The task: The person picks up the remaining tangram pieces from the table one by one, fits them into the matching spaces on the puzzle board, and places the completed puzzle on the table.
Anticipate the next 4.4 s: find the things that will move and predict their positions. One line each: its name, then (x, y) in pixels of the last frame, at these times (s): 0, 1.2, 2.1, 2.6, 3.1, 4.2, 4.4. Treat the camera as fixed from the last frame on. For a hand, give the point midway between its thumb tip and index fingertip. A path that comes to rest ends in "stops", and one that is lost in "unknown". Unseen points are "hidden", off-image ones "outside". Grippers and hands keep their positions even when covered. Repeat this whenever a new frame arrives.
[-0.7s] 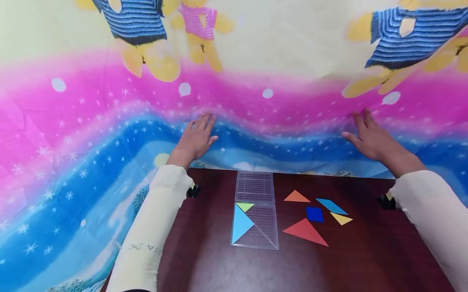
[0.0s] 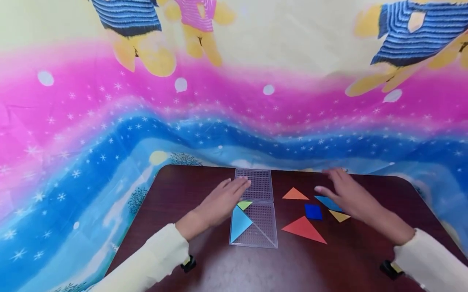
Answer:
large red triangle piece: (304, 230) (304, 230) (306, 226) (302, 220) (295, 221) (283, 222) (279, 222)
left hand: (248, 191) (244, 223) stops
right hand: (322, 181) (309, 227) (310, 223) (306, 215) (300, 217) (286, 217) (282, 217)

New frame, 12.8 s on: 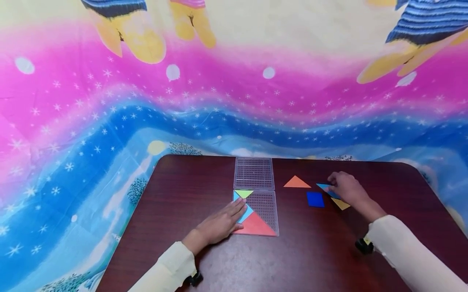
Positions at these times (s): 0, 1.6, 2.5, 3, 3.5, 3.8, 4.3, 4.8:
teal blue parallelogram piece: (331, 191) (329, 182) (307, 183) (299, 185) (293, 187) (287, 189) (281, 195) (277, 199)
right hand: (330, 185) (331, 177) (311, 178) (302, 180) (295, 182) (290, 184) (282, 189) (279, 193)

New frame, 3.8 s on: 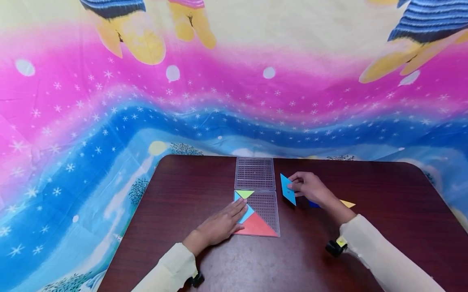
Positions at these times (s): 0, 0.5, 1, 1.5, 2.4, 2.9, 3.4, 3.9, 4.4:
teal blue parallelogram piece: (288, 190) (281, 196) (278, 200) (274, 204) (271, 213) (272, 217) stops
right hand: (291, 184) (283, 190) (280, 194) (277, 199) (274, 208) (275, 212) stops

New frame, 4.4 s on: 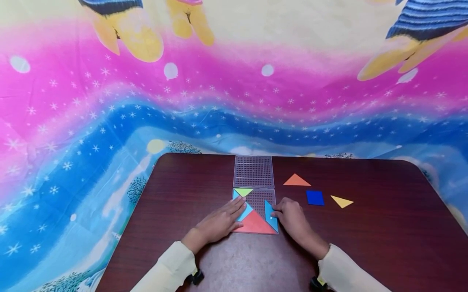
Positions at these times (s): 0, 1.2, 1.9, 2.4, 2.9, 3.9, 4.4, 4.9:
dark blue square piece: (315, 198) (315, 198) (314, 198) (315, 199) (300, 194) (288, 190) (282, 191) (278, 190)
right hand: (274, 210) (309, 189) (314, 197) (315, 194) (304, 188) (292, 185) (287, 186) (282, 186)

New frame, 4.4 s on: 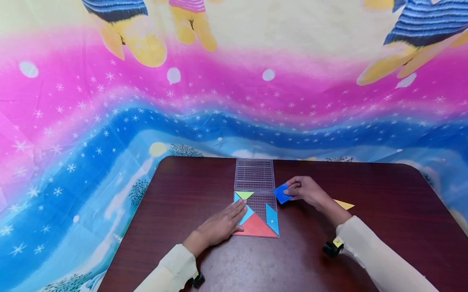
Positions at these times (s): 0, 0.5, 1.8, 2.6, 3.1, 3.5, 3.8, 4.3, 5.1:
dark blue square piece: (283, 193) (279, 193) (262, 195) (254, 200) stops
right hand: (288, 189) (283, 188) (266, 190) (259, 195) (258, 196) (257, 195) (257, 196) (257, 198) (255, 200)

